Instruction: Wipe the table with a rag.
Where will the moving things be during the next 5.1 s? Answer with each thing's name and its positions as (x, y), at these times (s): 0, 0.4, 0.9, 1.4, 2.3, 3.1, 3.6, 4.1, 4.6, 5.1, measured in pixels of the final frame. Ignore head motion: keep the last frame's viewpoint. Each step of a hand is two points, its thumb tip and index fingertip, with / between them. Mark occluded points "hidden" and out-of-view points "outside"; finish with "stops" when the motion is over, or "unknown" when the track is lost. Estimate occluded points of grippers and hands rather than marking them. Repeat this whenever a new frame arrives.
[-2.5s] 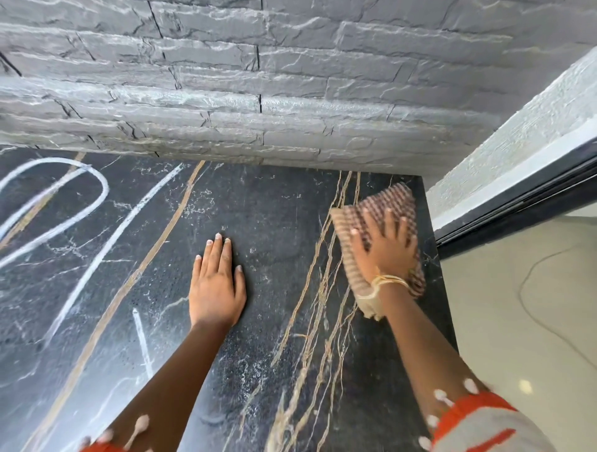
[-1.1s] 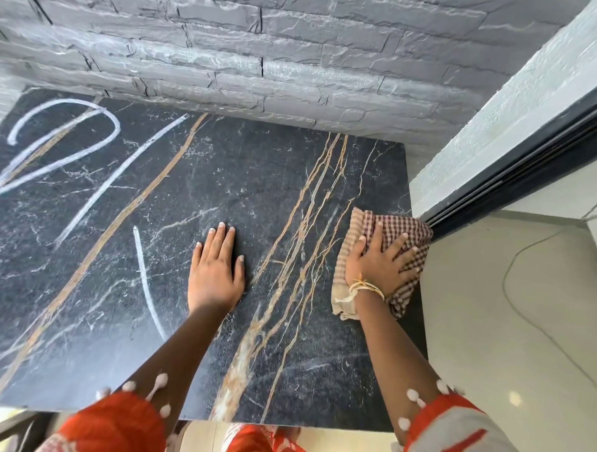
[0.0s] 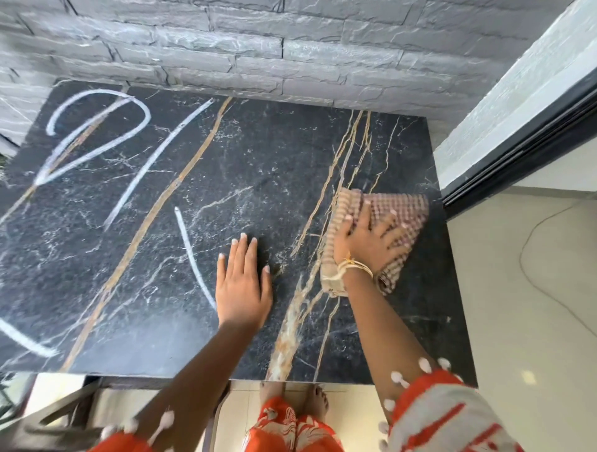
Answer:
brown checkered rag: (371, 238) (279, 247) (424, 312) (299, 316) (289, 324) (341, 240) (309, 156) (311, 161) (297, 299) (306, 215)
left hand: (262, 269)/(250, 242) (249, 308)/(234, 277) (260, 328)/(248, 293) (247, 340)/(232, 306) (241, 350)/(233, 318) (246, 256)/(240, 234) (251, 252)/(245, 227) (249, 249)/(245, 224) (232, 288)/(228, 263) (243, 293)/(232, 263)
right hand: (341, 220)/(360, 205) (261, 255)/(266, 227) (399, 295)/(418, 278) (276, 333)/(282, 298) (259, 345)/(266, 310) (316, 227)/(338, 211) (294, 163)/(291, 142) (294, 173)/(291, 151) (284, 334)/(265, 303) (302, 234)/(280, 213)

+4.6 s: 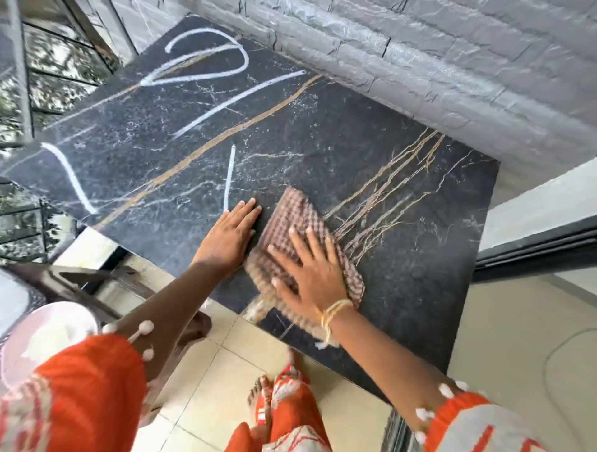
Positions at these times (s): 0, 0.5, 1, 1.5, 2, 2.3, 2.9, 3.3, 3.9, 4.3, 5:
brown checkered rag: (300, 263) (342, 197) (390, 147) (337, 297) (436, 163) (388, 253) (431, 196) (456, 175) (437, 290) (413, 394) outside
left hand: (251, 229)/(256, 208) (257, 236)/(259, 208) (255, 231)/(258, 206) (260, 230)/(262, 205) (265, 225)/(266, 202) (266, 225)/(267, 202) (264, 226)/(263, 204) (266, 226)/(264, 204) (264, 227)/(263, 204) (281, 361)/(297, 349) outside
right hand: (276, 286)/(272, 253) (330, 211)/(319, 186) (365, 151)/(368, 132) (337, 326)/(309, 300) (415, 160)/(420, 142) (372, 265)/(364, 236) (417, 208)/(408, 183) (441, 166)/(448, 151) (418, 271)/(439, 257) (402, 402)/(437, 392) outside

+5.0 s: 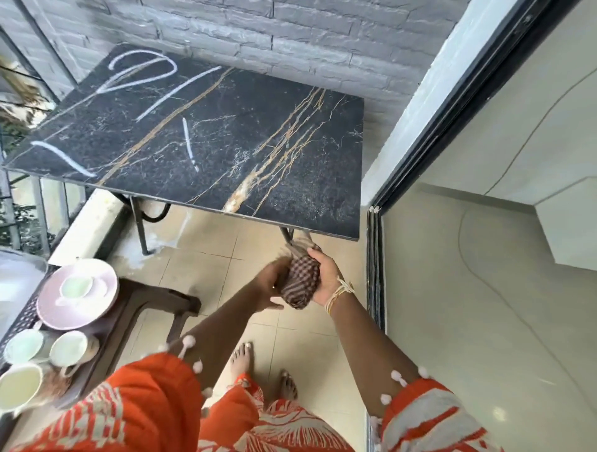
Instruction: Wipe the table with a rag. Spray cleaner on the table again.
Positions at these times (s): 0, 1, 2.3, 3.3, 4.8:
brown checkered rag: (299, 275) (61, 311) outside (16, 295) (0, 302)
white spray bottle with blue nozzle: hidden outside outside (47, 210) (103, 133)
left hand: (289, 256)/(298, 270) (4, 294)/(23, 304) outside outside (37, 171)/(44, 171)
right hand: (301, 254)/(290, 252) (61, 287)/(57, 289) outside (21, 186)/(26, 188) (59, 130)/(67, 131)

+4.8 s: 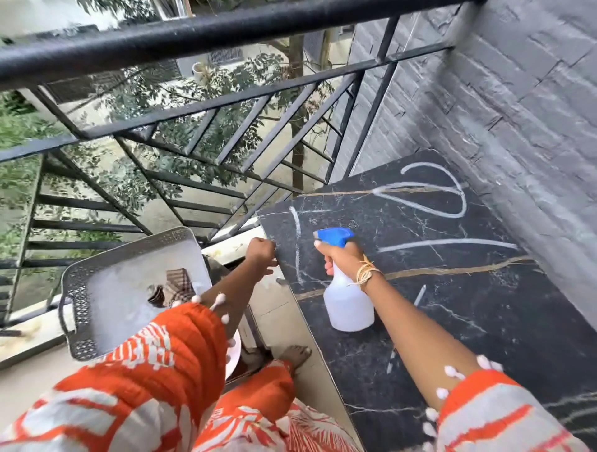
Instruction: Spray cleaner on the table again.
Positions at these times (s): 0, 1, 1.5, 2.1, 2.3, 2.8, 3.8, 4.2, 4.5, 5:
white spray bottle with blue nozzle: (346, 289) (427, 266) (479, 227) (498, 258) (500, 282) (459, 334) (464, 388) (511, 384) (547, 356) (540, 353)
left hand: (272, 246)/(276, 249) (340, 239)/(341, 230) (384, 244)/(380, 232) (380, 257)/(375, 241) (375, 272)/(372, 256) (338, 345)/(328, 317) (357, 365)/(350, 339) (397, 358)/(388, 329) (402, 358)/(392, 309) (402, 360)/(392, 306)
right hand: (317, 243)/(321, 250) (406, 217)/(414, 231) (464, 178)/(464, 200) (494, 212)/(495, 223) (485, 226)/(490, 242) (430, 268)/(441, 287) (434, 312)/(437, 329) (490, 307)/(492, 325) (546, 283)/(545, 292) (513, 283)/(515, 305)

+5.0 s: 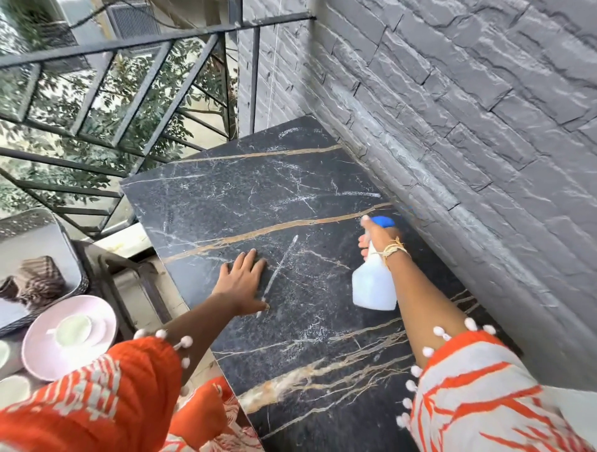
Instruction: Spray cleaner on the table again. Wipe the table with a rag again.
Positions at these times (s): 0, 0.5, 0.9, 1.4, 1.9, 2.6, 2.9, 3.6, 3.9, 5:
brown checkered rag: (32, 282) (32, 282) (32, 282) (32, 282) (32, 282) (32, 282) (32, 282) (35, 282) (20, 281) (88, 313)
white spray bottle with blue nozzle: (375, 272) (303, 322) (277, 354) (311, 350) (308, 379) (94, 357) (5, 296) (16, 240) (23, 236) (25, 242)
left hand: (270, 304)/(262, 257) (224, 318)/(211, 292) (196, 342)/(185, 316) (200, 341)/(194, 318) (201, 355)/(194, 317) (0, 382)/(19, 366) outside (40, 281)/(21, 285) (13, 279)/(5, 286) (67, 325)/(75, 303)
right hand: (359, 219)/(361, 238) (278, 268)/(282, 283) (231, 306)/(240, 325) (291, 289)/(291, 314) (281, 320)/(278, 331) (25, 316)/(38, 313) outside outside outside (86, 285)/(56, 299)

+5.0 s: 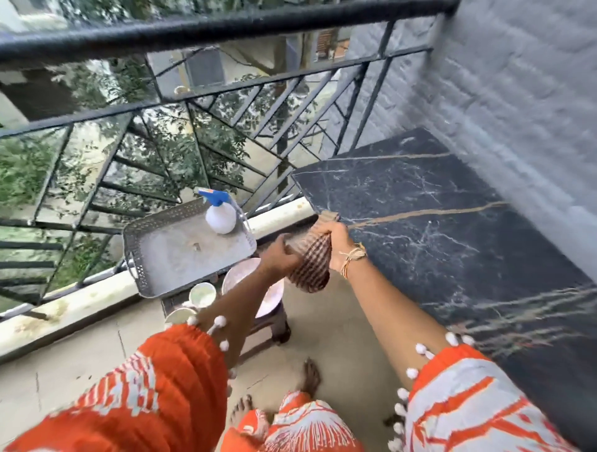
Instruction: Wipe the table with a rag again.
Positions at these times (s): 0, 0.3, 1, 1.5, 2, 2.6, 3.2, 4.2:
brown checkered rag: (312, 254) (382, 240) (456, 211) (463, 179) (460, 191) (431, 156) (475, 203) (476, 198)
left hand: (312, 257)/(306, 245) (377, 237)/(365, 240) (449, 185)/(438, 184) (449, 163)/(446, 145) (412, 152)/(407, 142) (405, 153)/(400, 141) stops
right hand: (322, 231)/(321, 232) (385, 229)/(389, 222) (488, 199)/(497, 206) (497, 165)/(516, 168) (453, 171)/(475, 177) (430, 145)/(434, 142) (474, 186)/(493, 194) (471, 180)/(487, 190)

